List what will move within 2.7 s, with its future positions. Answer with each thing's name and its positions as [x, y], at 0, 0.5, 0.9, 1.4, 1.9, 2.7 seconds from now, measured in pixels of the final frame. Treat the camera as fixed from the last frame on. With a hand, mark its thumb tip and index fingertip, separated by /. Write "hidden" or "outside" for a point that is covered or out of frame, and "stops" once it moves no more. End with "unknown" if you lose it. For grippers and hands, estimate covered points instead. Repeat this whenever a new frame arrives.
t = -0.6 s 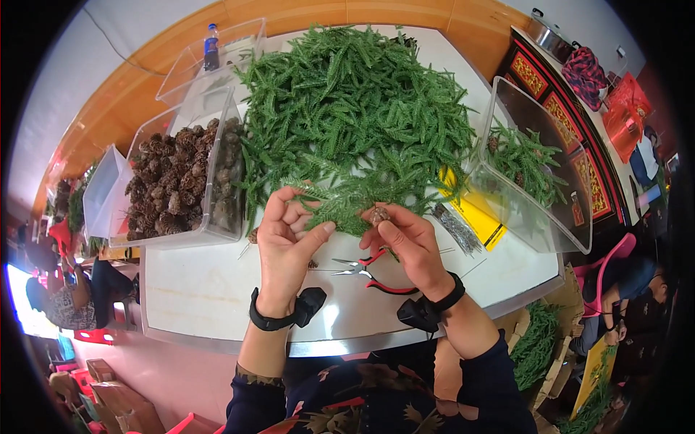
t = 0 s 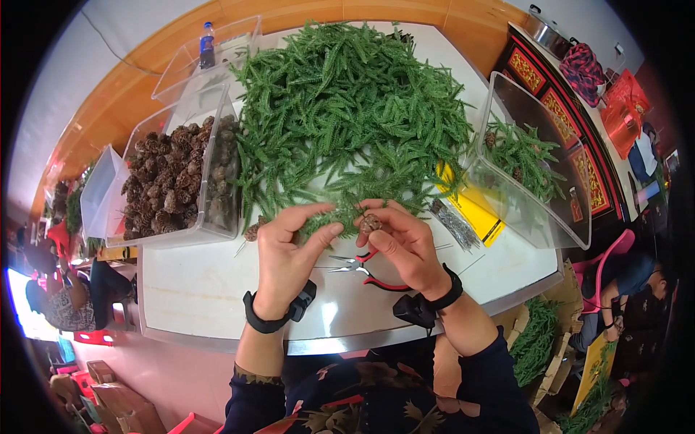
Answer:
small brown pine cone on a wire: [370, 224] [357, 243] [375, 224] [381, 215] [386, 223] [375, 224]
green artificial pine sprig: [335, 219] [319, 224] [329, 230] [340, 222] [316, 219] [345, 220]
left hand: [326, 224]/[318, 203] [303, 210]/[308, 199] [304, 210]/[313, 202] [311, 220]/[311, 202] [318, 225]/[301, 177] [330, 238]/[322, 204]
right hand: [374, 233]/[358, 220] [366, 249]/[350, 232] [377, 237]/[359, 222] [384, 226]/[366, 208] [385, 236]/[380, 211] [381, 235]/[361, 227]

